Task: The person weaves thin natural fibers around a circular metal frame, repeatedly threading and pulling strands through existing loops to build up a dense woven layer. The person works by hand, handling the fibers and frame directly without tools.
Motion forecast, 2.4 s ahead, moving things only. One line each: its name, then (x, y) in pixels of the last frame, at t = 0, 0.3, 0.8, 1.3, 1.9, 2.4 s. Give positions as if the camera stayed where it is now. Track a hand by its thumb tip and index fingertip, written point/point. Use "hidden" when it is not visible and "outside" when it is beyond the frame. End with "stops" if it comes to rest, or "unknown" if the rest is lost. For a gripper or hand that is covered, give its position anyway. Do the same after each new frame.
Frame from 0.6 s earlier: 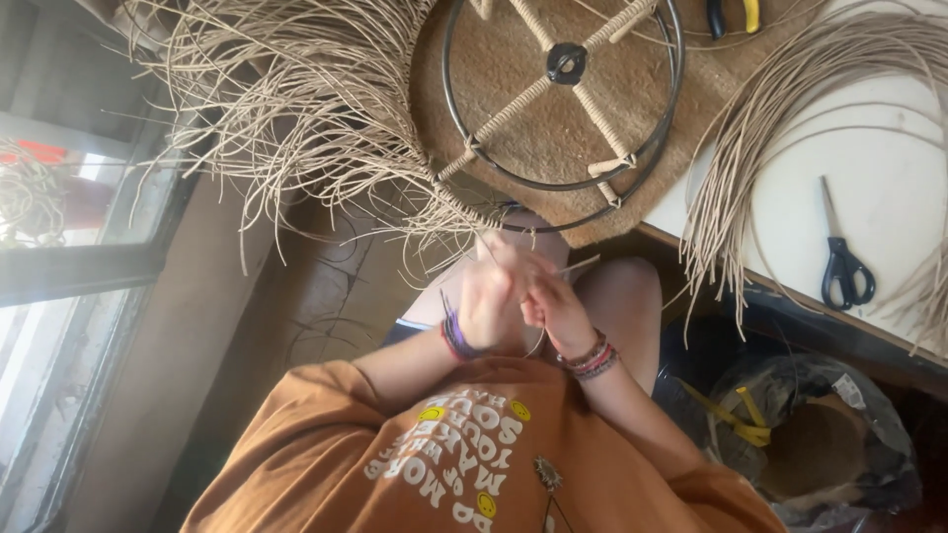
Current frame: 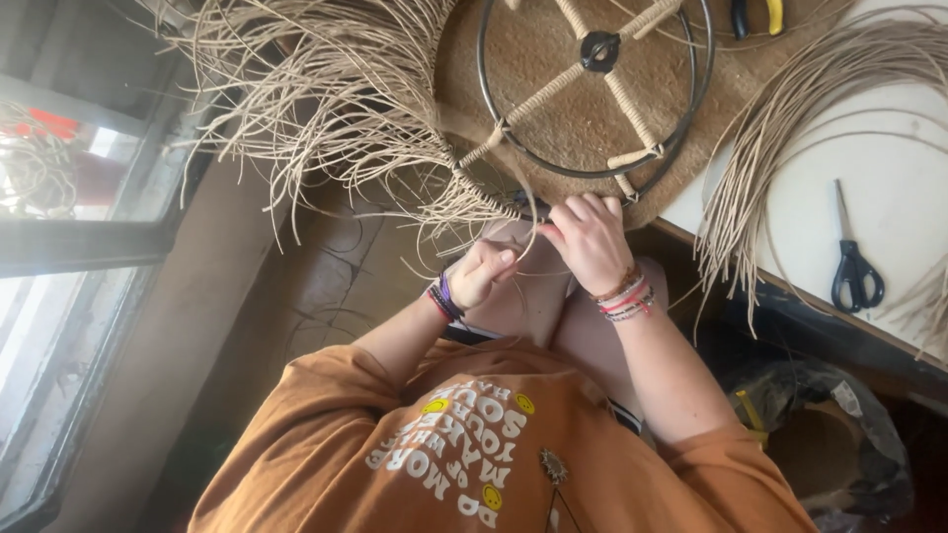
circular metal frame with woven fibers: (570, 89) (575, 89) (578, 87) (585, 96) (596, 106) (602, 107)
single fiber strand: (529, 241) (546, 258) (518, 245) (523, 253) (538, 263) (551, 269)
left hand: (515, 248)/(488, 282) (515, 251)/(486, 268) (483, 245)/(477, 236) (512, 232)/(508, 195) (515, 241)/(486, 213) (530, 252)/(539, 198)
right hand: (535, 230)/(556, 225) (519, 228)/(559, 225) (525, 229)/(543, 225) (519, 231)/(542, 232) (535, 239)/(548, 238) (545, 241)/(547, 247)

